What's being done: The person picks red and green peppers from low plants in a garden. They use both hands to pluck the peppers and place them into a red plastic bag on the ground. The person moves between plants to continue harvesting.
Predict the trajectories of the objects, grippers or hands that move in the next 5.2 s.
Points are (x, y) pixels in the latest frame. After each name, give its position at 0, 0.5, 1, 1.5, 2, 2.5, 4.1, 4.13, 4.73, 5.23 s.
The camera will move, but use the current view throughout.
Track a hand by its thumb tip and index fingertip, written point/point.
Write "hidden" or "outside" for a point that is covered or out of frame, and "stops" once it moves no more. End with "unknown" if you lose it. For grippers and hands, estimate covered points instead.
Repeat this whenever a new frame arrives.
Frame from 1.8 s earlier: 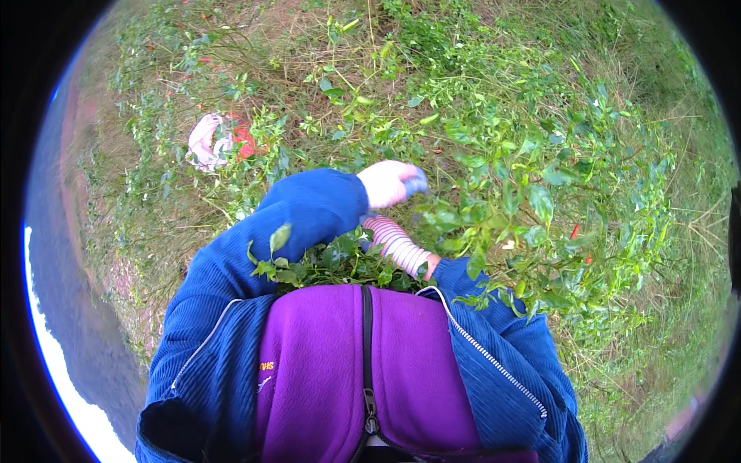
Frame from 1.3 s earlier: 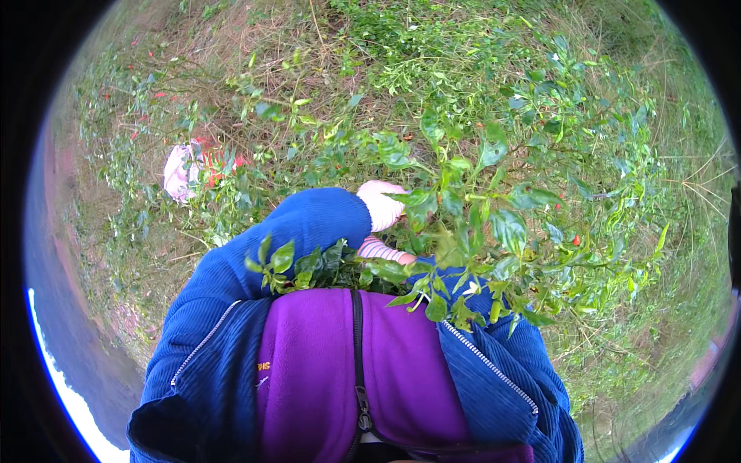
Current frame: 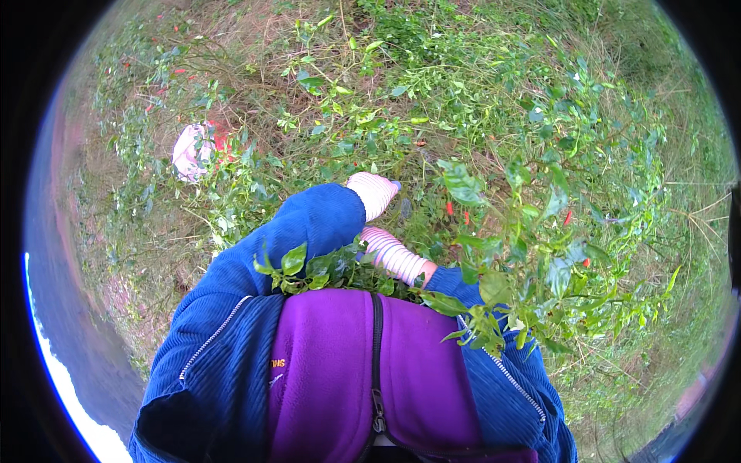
handful of red and green peppers: hidden hidden (364, 198) (343, 197) (318, 196) hidden hidden hidden (306, 184) hidden
left hand: (387, 198)/(382, 193) (392, 188)/(394, 169) (381, 169)/(388, 167) (367, 190)/(367, 186) (326, 159)/(333, 169) (346, 177)/(333, 168) (325, 151)/(321, 144) (322, 151)/(317, 143) (303, 150)/(306, 152) (385, 169)/(380, 162)
right hand: (356, 245)/(341, 231) (363, 245)/(346, 232) (384, 198)/(384, 191) (371, 202)/(367, 185) (369, 214)/(367, 216) (366, 226)/(362, 216) (370, 241)/(365, 224) (369, 240)/(364, 225) (365, 234)/(361, 222) (363, 233)/(363, 234)

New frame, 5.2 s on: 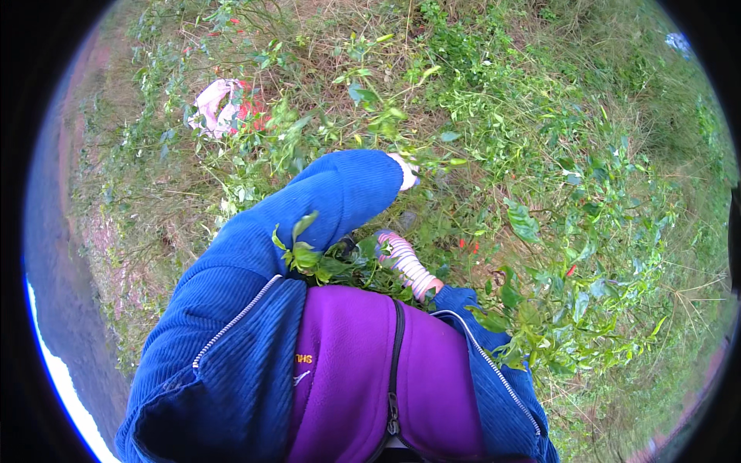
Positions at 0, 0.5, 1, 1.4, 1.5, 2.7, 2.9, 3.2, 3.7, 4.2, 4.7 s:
handful of red and green peppers: hidden hidden hidden hidden hidden hidden hidden hidden (364, 234) (366, 239) (340, 191)
left hand: (413, 181)/(409, 173) (399, 193)/(398, 184) (394, 197)/(389, 190) (391, 181)/(389, 181) (395, 193)/(388, 193) (402, 199)/(390, 180) (397, 196)/(388, 178) (393, 201)/(396, 186) (393, 208)/(399, 203) (389, 202)/(399, 199) (341, 160)/(347, 164)
right hand: (375, 237)/(373, 238) (371, 242)/(370, 238) (380, 226)/(376, 229) (388, 223)/(387, 213) (387, 224)/(385, 214) (379, 233)/(374, 228) (385, 230)/(379, 222) (393, 220)/(403, 186) (395, 215)/(395, 213) (403, 218)/(400, 216) (387, 211)/(376, 198)

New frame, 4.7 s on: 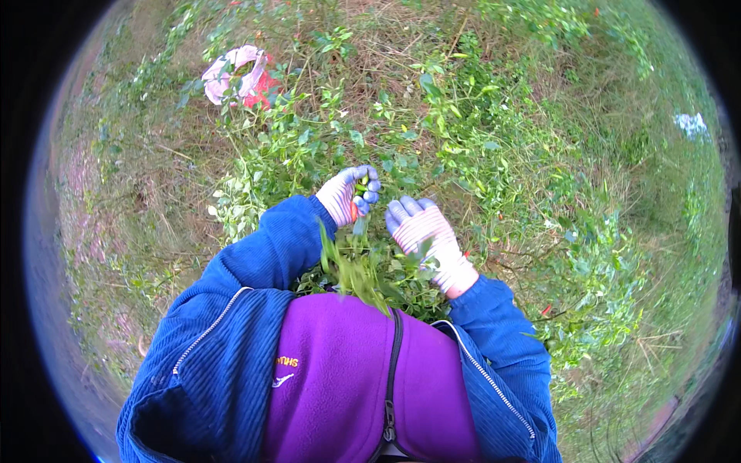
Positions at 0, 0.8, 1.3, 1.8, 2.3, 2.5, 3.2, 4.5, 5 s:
handful of red and green peppers: (358, 198) (361, 231) (367, 220) hidden hidden hidden (352, 220) (352, 215) (356, 226)
small orange-red pepper: hidden hidden hidden hidden hidden (367, 198) (411, 201) hidden hidden
left hand: (366, 168)/(371, 174) (377, 200)/(375, 205) (377, 189)/(381, 195) (390, 218)/(390, 210) (384, 222)/(379, 215) (385, 216)/(383, 218) (367, 197)/(368, 199) (361, 195)/(365, 201) (369, 207)/(371, 212)
right hand: (400, 229)/(393, 214) (397, 214)/(399, 208) (402, 222)/(401, 218) (394, 229)/(394, 226) (388, 228)/(388, 225) (393, 227)/(392, 222) (390, 215)/(389, 202) (405, 197)/(397, 200) (419, 189)/(422, 190)

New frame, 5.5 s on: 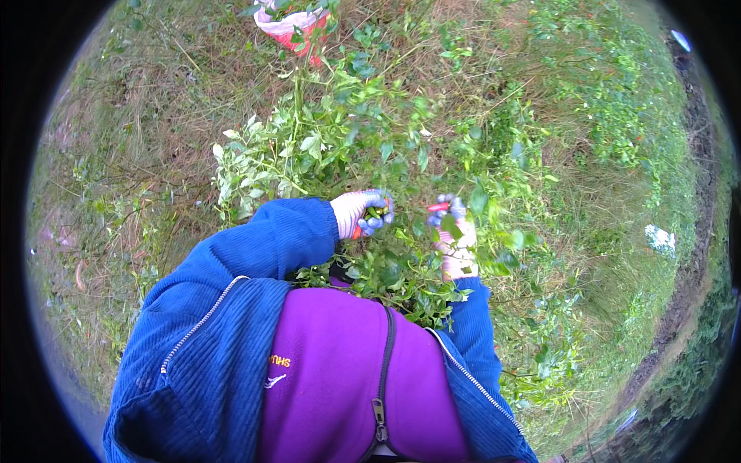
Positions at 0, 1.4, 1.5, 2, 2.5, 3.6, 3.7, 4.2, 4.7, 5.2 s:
handful of red and green peppers: (372, 215) (381, 216) (380, 212) (276, 136) outside hidden hidden hidden hidden hidden
red chili pepper: hidden hidden hidden hidden hidden (479, 283) (479, 283) (479, 283) (495, 263) (512, 241)
left hand: (386, 203)/(389, 209) (416, 184)/(410, 187) (408, 183)/(403, 184) (280, 108)/(292, 113) outside (438, 323)/(464, 318) (434, 315)/(463, 316) (406, 277)/(442, 276) (452, 266)/(447, 270) (480, 221)/(478, 211)
right hand: (456, 205)/(446, 201) (459, 172)/(456, 170) (501, 178)/(492, 177) (529, 229)/(547, 195) (552, 276)/(555, 258) (437, 270)/(454, 251) (423, 265)/(432, 244) (456, 274)/(460, 275) (469, 249)/(468, 243) (485, 217)/(486, 208)

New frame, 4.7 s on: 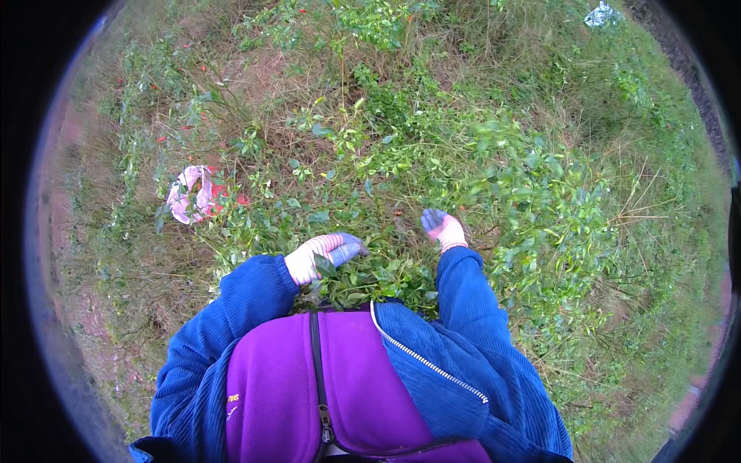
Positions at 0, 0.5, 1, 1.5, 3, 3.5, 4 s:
red chili pepper: (424, 206) (409, 180) (399, 198) (366, 208) hidden (345, 230) (329, 230)
left hand: (354, 251)/(365, 254) (347, 202)/(351, 196) (361, 221)/(361, 218) (362, 199)/(364, 211) (371, 224)/(379, 220) (351, 206)/(356, 208) (329, 205)/(344, 210)
right hand: (438, 211)/(434, 207) (384, 187)/(379, 180) (377, 207)/(376, 203) (381, 206)/(383, 201) (388, 196)/(386, 195) (396, 170)/(399, 164) (376, 139)/(363, 137)

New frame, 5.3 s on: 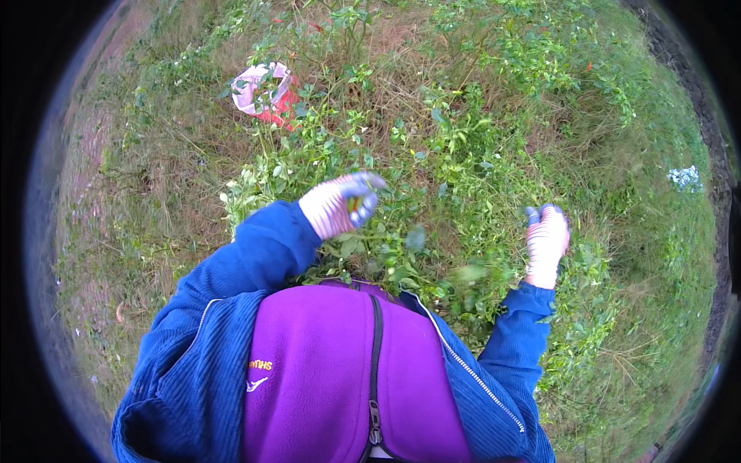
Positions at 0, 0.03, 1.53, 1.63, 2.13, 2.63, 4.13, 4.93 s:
left hand: (372, 197)/(383, 199) (358, 180)/(370, 183) (433, 175)/(437, 159) (428, 189)/(424, 176) (403, 132)/(407, 137) (381, 236)/(386, 238) (407, 302)/(420, 305) (383, 156)/(379, 152)
right hand: (530, 212)/(537, 214) (534, 206)/(541, 205) (448, 190)/(454, 184) (447, 197)/(451, 192) (498, 218)/(509, 206) (390, 248)/(401, 244) (498, 359)/(509, 346) (444, 347)/(446, 333)

